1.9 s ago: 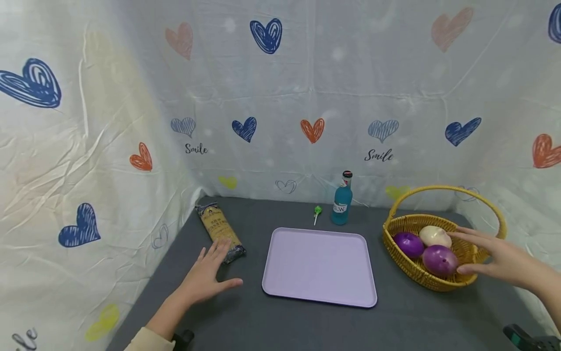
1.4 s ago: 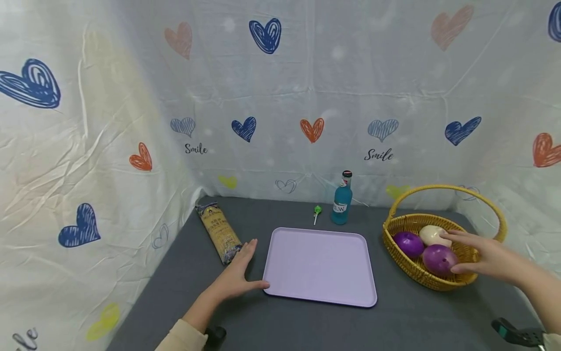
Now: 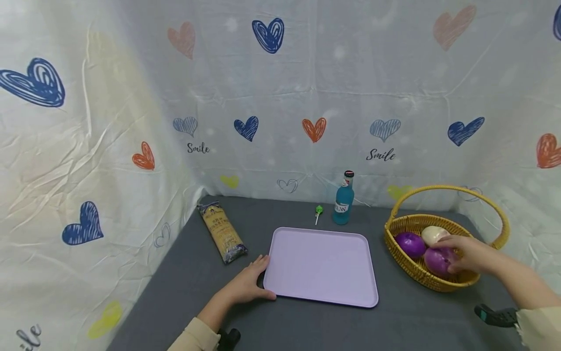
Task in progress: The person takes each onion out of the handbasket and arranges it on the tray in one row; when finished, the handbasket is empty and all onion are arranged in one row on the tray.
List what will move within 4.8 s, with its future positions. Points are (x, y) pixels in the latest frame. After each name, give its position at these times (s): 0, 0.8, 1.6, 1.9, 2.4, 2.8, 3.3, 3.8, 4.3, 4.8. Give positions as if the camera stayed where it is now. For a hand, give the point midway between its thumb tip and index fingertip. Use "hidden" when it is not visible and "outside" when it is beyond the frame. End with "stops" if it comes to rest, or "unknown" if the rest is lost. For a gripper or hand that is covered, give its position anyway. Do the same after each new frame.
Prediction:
large purple onion: (441, 260) (444, 260) (446, 253) (443, 251) (439, 251) (438, 250) (434, 247) (429, 246) (424, 245) (418, 244)
right hand: (438, 260) (438, 260) (440, 253) (439, 251) (434, 250) (432, 248) (429, 247) (423, 244) (419, 243) (414, 242)

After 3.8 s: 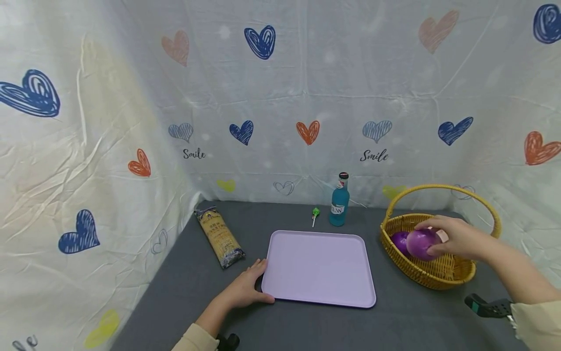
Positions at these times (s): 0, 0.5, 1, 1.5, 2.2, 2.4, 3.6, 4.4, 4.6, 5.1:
large purple onion: (423, 245) (418, 243) (412, 243) (404, 242) (398, 240) (397, 240) (386, 241) (380, 241) (378, 240) (375, 239)
right hand: (418, 243) (413, 241) (408, 241) (400, 240) (394, 238) (393, 239) (382, 239) (376, 239) (375, 238) (371, 237)

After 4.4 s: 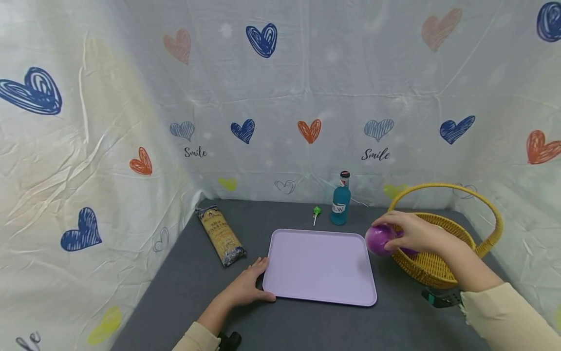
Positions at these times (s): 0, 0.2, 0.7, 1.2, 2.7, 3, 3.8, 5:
large purple onion: (381, 240) (380, 239) (376, 238) (373, 237) (366, 237) (363, 236) (354, 237) (343, 238)
right hand: (377, 237) (376, 237) (372, 236) (368, 236) (361, 235) (359, 235) (350, 236) (340, 235)

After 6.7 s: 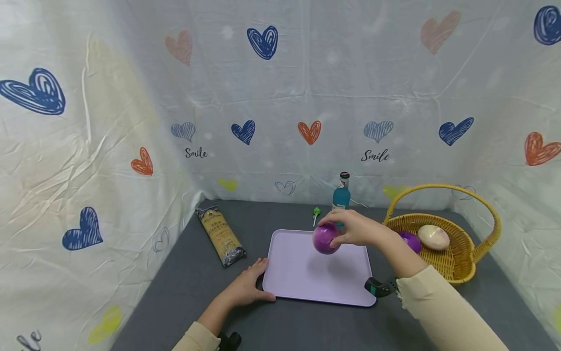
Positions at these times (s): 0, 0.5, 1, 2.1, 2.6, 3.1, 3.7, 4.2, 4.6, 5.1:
large purple onion: (327, 239) (323, 239) (318, 240) (306, 240) (301, 241) (296, 243) (293, 245) (290, 248) (286, 251) (285, 251)
right hand: (322, 237) (318, 238) (313, 238) (301, 239) (296, 239) (292, 241) (287, 242) (285, 246) (281, 248) (280, 248)

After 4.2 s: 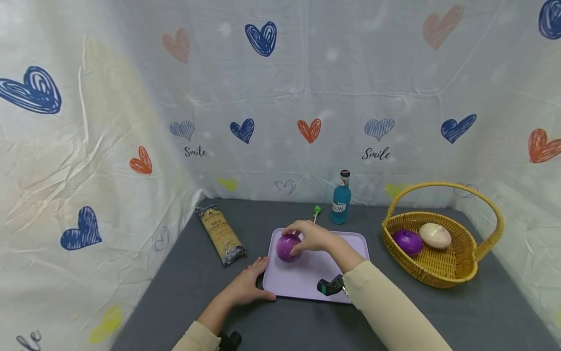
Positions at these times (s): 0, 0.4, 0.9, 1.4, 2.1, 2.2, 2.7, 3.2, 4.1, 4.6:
right hand: (284, 245) (280, 247) (279, 247) (279, 246) (280, 243) (281, 242) (291, 235) (301, 231) (312, 227) (318, 226)

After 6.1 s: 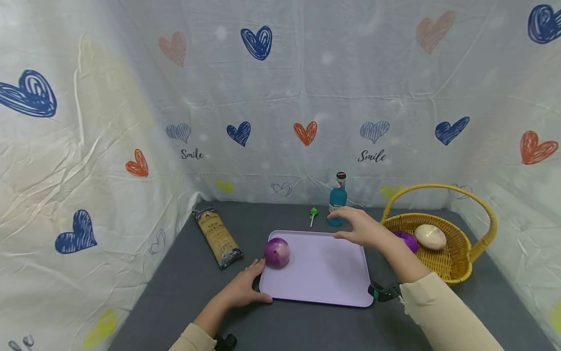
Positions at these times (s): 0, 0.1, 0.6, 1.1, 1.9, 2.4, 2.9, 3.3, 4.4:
right hand: (329, 228) (331, 228) (334, 227) (339, 227) (349, 227) (357, 227) (365, 226) (374, 226) (396, 227)

